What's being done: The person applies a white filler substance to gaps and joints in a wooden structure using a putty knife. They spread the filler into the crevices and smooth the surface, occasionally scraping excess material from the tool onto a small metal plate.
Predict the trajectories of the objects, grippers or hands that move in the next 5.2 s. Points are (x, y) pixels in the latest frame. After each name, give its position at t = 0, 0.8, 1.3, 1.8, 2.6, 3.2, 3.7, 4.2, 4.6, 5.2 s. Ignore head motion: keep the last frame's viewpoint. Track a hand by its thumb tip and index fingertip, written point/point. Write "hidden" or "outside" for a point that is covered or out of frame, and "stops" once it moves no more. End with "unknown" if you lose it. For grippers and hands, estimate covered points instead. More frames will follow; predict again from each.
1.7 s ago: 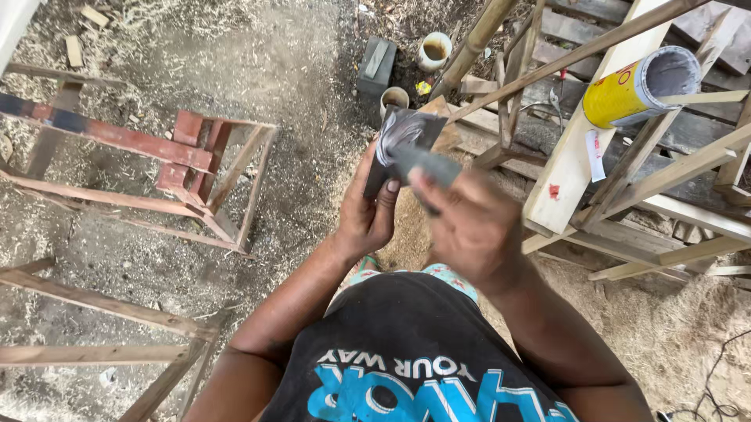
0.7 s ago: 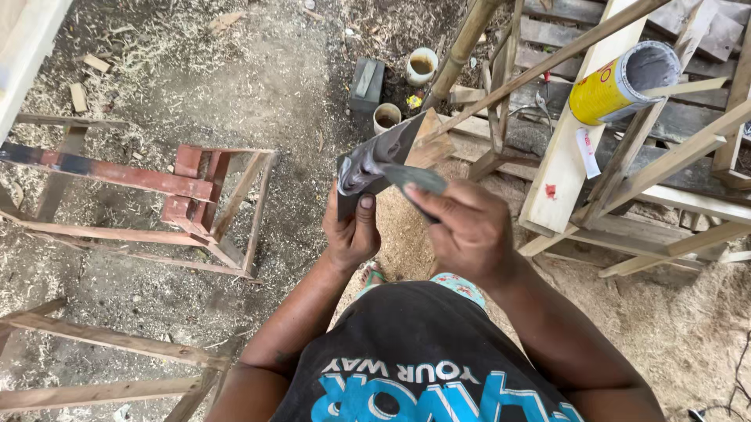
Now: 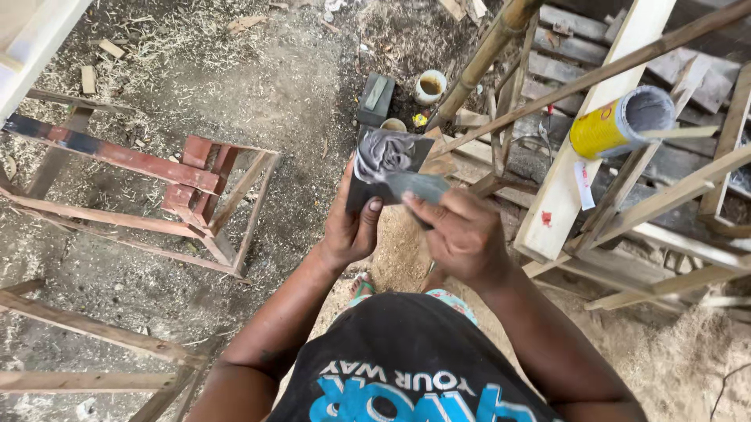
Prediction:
large square metal plate: (386, 164) (388, 165) (396, 158) (401, 160) (387, 158) (389, 155) (365, 112) (427, 103) (446, 118) (400, 207)
small metal putty scraper blade: (417, 192) (434, 161) (423, 195) (470, 158) (501, 149) (466, 144) (446, 182) (433, 165) (457, 152) (411, 153)
left hand: (378, 198)/(358, 156) (385, 201)/(367, 154) (388, 191)/(370, 140) (378, 183)/(368, 142) (346, 149)/(356, 122) (349, 142)/(361, 117) (315, 115)/(317, 77) (397, 105)/(427, 98) (422, 166)/(440, 125) (378, 183)/(389, 159)
right hand: (433, 206)/(411, 186) (435, 188)/(411, 173) (439, 200)/(416, 182) (473, 186)/(467, 166) (512, 147)/(510, 117) (463, 121)/(457, 117) (457, 181)/(456, 165) (431, 193)/(414, 177) (438, 167)/(435, 158) (421, 96)/(472, 30)

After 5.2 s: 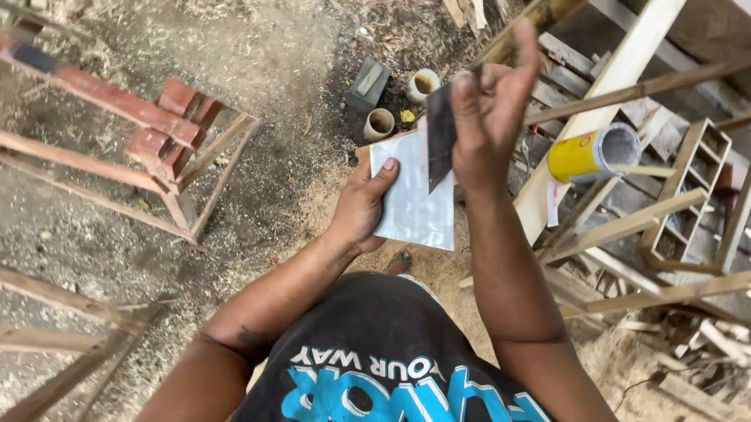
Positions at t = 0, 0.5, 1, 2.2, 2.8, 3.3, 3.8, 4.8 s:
large square metal plate: (411, 191) (374, 171) (320, 97) outside outside outside outside outside
small metal putty scraper blade: (441, 135) (400, 143) (400, 33) outside outside outside outside outside
left hand: (394, 163)/(405, 141) (344, 150)/(356, 132) (285, 76)/(288, 60) outside outside outside outside outside
right hand: (469, 77)/(526, 22) (385, 95)/(397, 69) (368, 23)/(346, 33) outside outside outside outside outside

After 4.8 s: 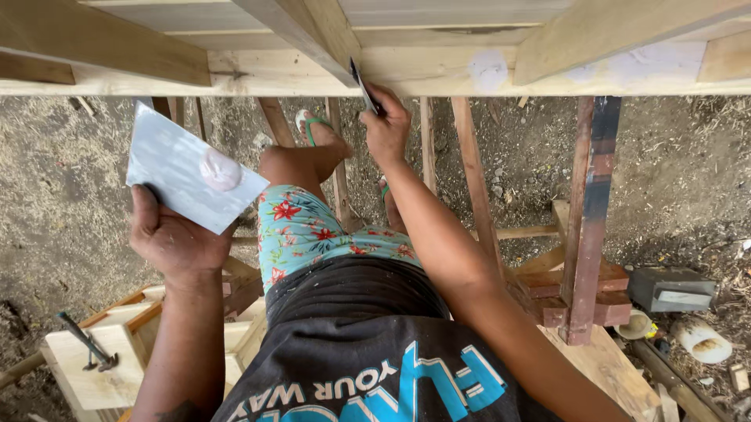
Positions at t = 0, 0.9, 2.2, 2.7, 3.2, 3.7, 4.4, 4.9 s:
large square metal plate: (188, 170) (309, 141) (180, 144) (201, 150) (209, 142) (209, 156) (213, 165) (323, 156)
small metal putty scraper blade: (365, 89) (437, 188) (401, 74) (365, 80) (356, 70) (400, 98) (377, 68) (431, 193)
left hand: (128, 184)/(156, 143) (253, 155)/(265, 98) (122, 181)/(146, 128) (146, 177)/(176, 138) (150, 166)/(181, 123) (151, 179)/(184, 139) (156, 182)/(182, 142) (290, 172)/(283, 127)
right hand: (365, 107)/(363, 79) (444, 209)/(442, 177) (410, 89)/(410, 65) (365, 101)/(363, 74) (360, 92)/(360, 62) (404, 94)/(404, 96) (376, 58)/(372, 56) (435, 210)/(427, 187)

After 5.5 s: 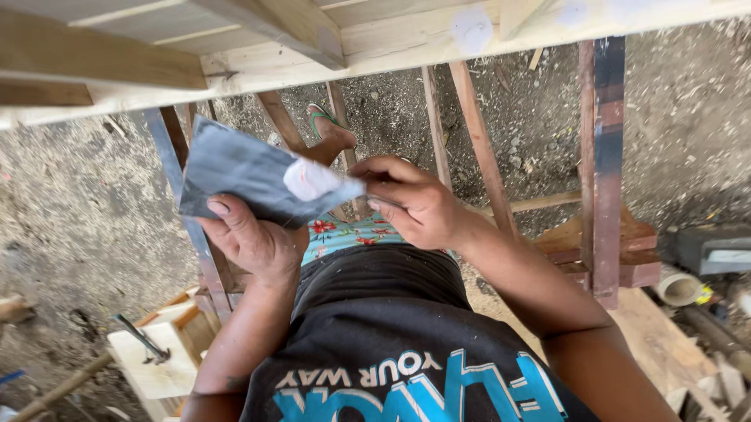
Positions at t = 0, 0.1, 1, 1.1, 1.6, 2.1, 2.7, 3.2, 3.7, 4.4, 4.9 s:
large square metal plate: (258, 178) (248, 179) (107, 223) (76, 216) (99, 208) (103, 231) (124, 229) (229, 249) (243, 258) (244, 261) (260, 237)
small metal putty scraper blade: (378, 195) (384, 193) (240, 167) (208, 166) (60, 157) (100, 232) (213, 153) (336, 48) (319, 28) (348, 66) (331, 51)
left hand: (213, 204)/(212, 170) (205, 211)/(200, 179) (77, 250)/(79, 207) (58, 247)/(63, 212) (73, 212)/(87, 180) (90, 242)/(93, 216) (125, 243)/(139, 228) (222, 262)/(227, 247) (239, 271)/(241, 256) (237, 273)/(241, 260) (255, 253)/(265, 244)
right hand: (374, 210)/(361, 199) (377, 198)/(362, 186) (257, 188)/(223, 162) (240, 193)/(215, 171) (15, 176)/(57, 118) (96, 223)/(87, 238) (201, 144)/(205, 148) (340, 58)/(349, 47) (311, 24)/(316, 7) (346, 63)/(352, 53) (344, 63)/(346, 45)

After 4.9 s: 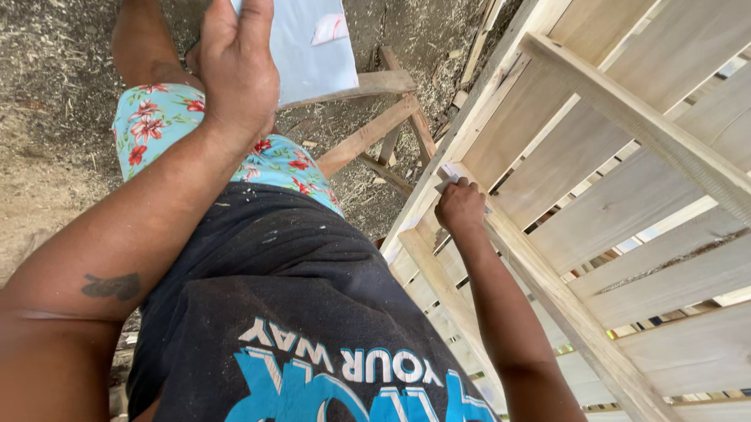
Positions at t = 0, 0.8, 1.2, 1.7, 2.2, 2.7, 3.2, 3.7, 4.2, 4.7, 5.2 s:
large square metal plate: (305, 45) (270, 73) (279, 76) (370, 78) (566, 162) (649, 186) (602, 278) (684, 250) (663, 272) (442, 150) (344, 134)
small metal putty scraper blade: (453, 178) (443, 174) (457, 187) (509, 203) (609, 255) (587, 244) (640, 296) (608, 282) (595, 312) (479, 184) (448, 183)
left hand: outside/(264, 12) (210, 19)/(223, 4) (227, 28)/(241, 24) (327, 36)/(346, 36) (542, 160)/(537, 141) (623, 183)/(567, 195) (663, 263)/(651, 225) (739, 249)/(717, 210) (696, 270)/(678, 242) (422, 90)/(426, 90) (293, 74)/(308, 81)
right hand: (447, 199)/(452, 193) (454, 176)/(444, 170) (481, 186)/(461, 183) (523, 213)/(510, 195) (581, 258)/(614, 253) (569, 251)/(611, 232) (701, 293)/(729, 243) (601, 273)/(621, 277) (573, 319)/(598, 317) (485, 179)/(481, 173) (460, 204)/(463, 196)

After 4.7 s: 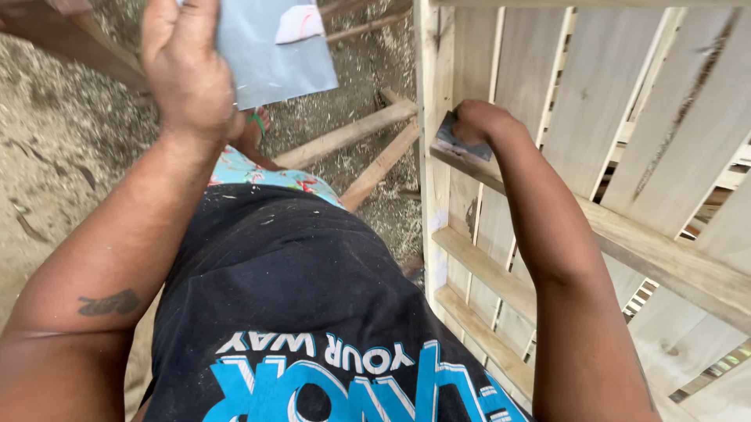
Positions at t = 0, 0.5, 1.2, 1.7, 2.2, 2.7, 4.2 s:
large square metal plate: (272, 47) (230, 84) (203, 98) (205, 55) outside outside (579, 156)
small metal putty scraper blade: (460, 138) (435, 152) (443, 143) (494, 169) (534, 76) (545, 95) (533, 202)
left hand: outside (157, 40)/(178, 47) (131, 62)/(142, 65) (131, 14)/(152, 12) outside outside (563, 162)/(571, 139)
right hand: (461, 130)/(459, 128) (453, 166)/(456, 160) (459, 138)/(447, 144) (509, 156)/(498, 158) (508, 114)/(541, 77) (518, 133)/(552, 94) (508, 204)/(541, 216)

